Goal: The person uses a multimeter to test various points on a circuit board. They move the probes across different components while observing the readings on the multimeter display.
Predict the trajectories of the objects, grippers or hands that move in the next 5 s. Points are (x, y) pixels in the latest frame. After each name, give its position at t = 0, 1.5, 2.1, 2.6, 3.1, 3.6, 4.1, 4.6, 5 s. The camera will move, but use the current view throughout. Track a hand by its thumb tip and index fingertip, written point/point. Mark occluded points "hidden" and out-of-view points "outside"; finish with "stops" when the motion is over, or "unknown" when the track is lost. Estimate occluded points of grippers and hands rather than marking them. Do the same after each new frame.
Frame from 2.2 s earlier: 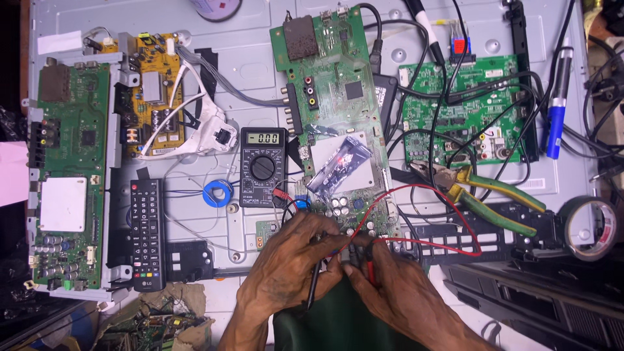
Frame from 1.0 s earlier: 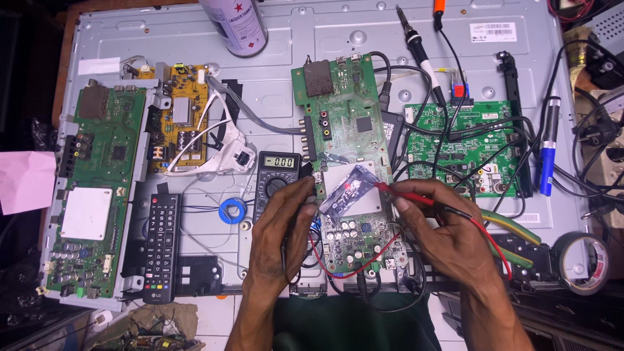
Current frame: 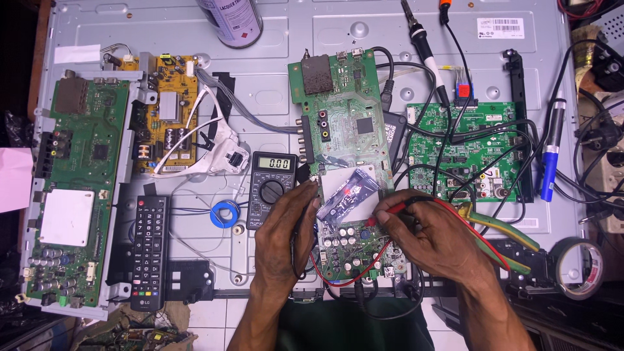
red multimeter probe: (392, 211) (388, 206) (392, 208) (399, 210) (429, 247) (427, 229) (425, 246) (423, 276) (419, 276)
right hand: (384, 216)/(381, 222) (378, 214)/(376, 220) (381, 214)/(379, 222) (391, 213)/(381, 222) (419, 250)/(409, 256) (414, 230)/(415, 249) (404, 252)/(404, 256) (408, 263)/(408, 262) (403, 265)/(400, 263)

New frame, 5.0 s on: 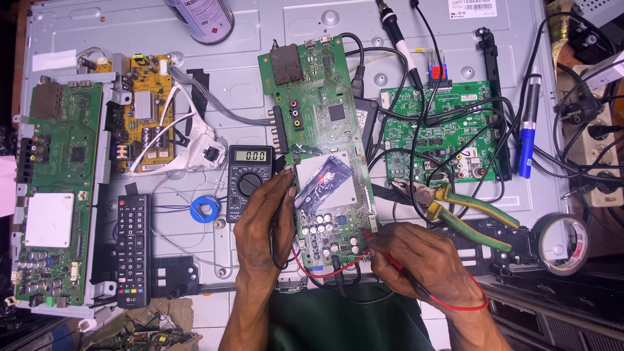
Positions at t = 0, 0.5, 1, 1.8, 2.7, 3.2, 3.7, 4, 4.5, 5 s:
red multimeter probe: (390, 257) (385, 255) (385, 255) (388, 258) (379, 250) (377, 248) (376, 248) (379, 248) (400, 244) (408, 243)
right hand: (374, 248)/(372, 246) (371, 247)/(370, 245) (370, 249)/(369, 243) (372, 247)/(373, 248) (361, 243)/(359, 236) (362, 242)/(361, 240) (363, 242)/(362, 241) (363, 242)/(364, 239) (383, 242)/(379, 229) (389, 243)/(384, 234)

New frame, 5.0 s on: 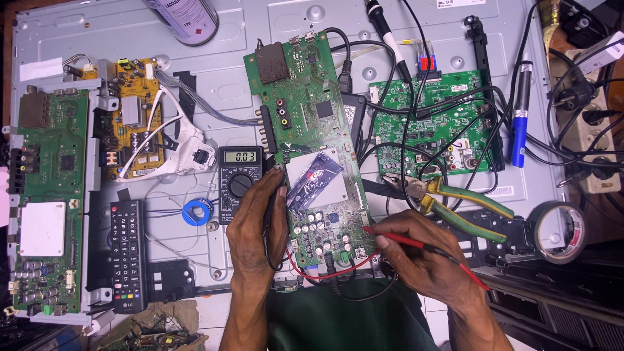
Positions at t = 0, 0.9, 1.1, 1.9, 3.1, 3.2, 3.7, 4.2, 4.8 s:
red multimeter probe: (398, 238) (401, 240) (398, 245) (389, 242) (364, 240) (365, 240) (366, 240) (376, 238) (407, 230)
right hand: (379, 239)/(374, 230) (384, 238)/(379, 233) (379, 240)/(373, 238) (369, 239)/(365, 234) (342, 240)/(338, 230) (343, 239)/(339, 232) (346, 239)/(342, 232) (355, 237)/(352, 236) (391, 229)/(387, 218)

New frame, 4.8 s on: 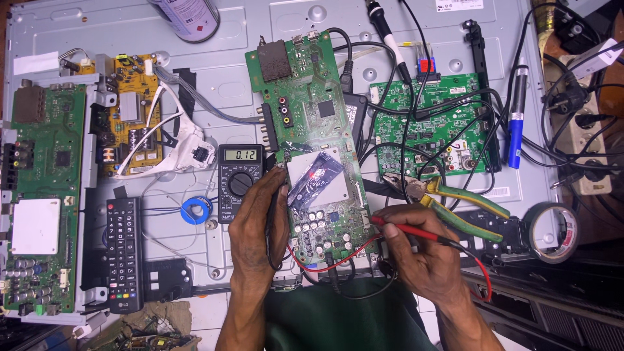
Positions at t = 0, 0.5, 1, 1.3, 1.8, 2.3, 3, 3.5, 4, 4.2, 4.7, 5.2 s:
red multimeter probe: (408, 229) (410, 242) (408, 238) (404, 241) stops
right hand: (392, 228)/(388, 217) (392, 240)/(389, 234) (389, 236)/(384, 236) (384, 237)/(379, 239) (384, 241)/(378, 244) (382, 241)/(377, 241) (382, 243)/(377, 239) (384, 243)/(380, 242) (382, 242)/(378, 238) (382, 242)/(377, 239) (383, 241)/(378, 242) (383, 242)/(376, 237)

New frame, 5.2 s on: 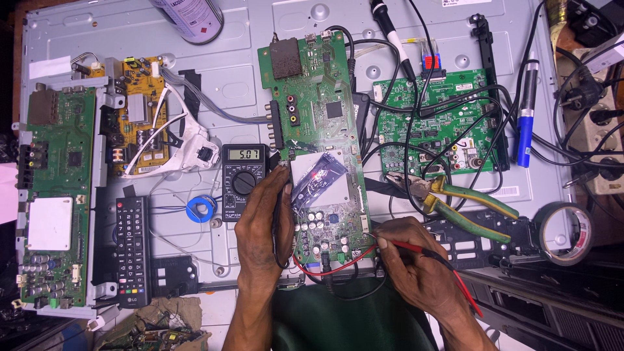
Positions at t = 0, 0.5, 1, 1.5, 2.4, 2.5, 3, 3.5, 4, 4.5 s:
red multimeter probe: (404, 246) (405, 245) (403, 245) (403, 244) (402, 242) (402, 242) (400, 239) (400, 234) (399, 235) (388, 255)
black multimeter probe: (276, 214) (276, 212) (275, 212) (276, 212) (276, 212) (276, 212) (276, 219) (276, 227) stops
right hand: (385, 242)/(378, 237) (384, 243)/(378, 236) (384, 243)/(378, 238) (386, 243)/(378, 237) (384, 240)/(379, 236) (383, 240)/(380, 237) (378, 243)/(376, 242) (382, 241)/(379, 236) (381, 244)/(379, 238) (363, 247)/(358, 248)

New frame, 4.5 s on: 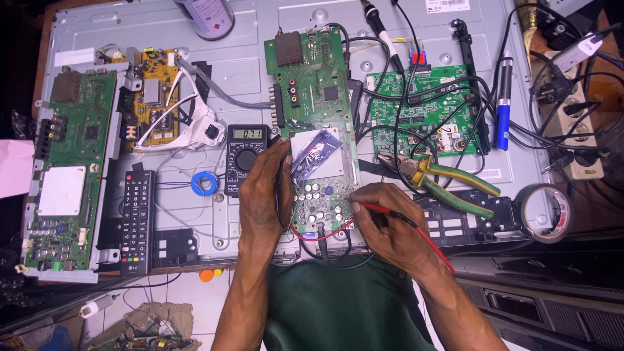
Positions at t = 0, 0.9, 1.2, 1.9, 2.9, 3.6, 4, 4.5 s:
right hand: (355, 201)/(350, 203) (351, 205)/(346, 203) (351, 207)/(346, 202) (352, 206)/(345, 203) (353, 206)/(345, 201) (352, 204)/(347, 200) (354, 204)/(348, 201) (360, 199)/(362, 197)

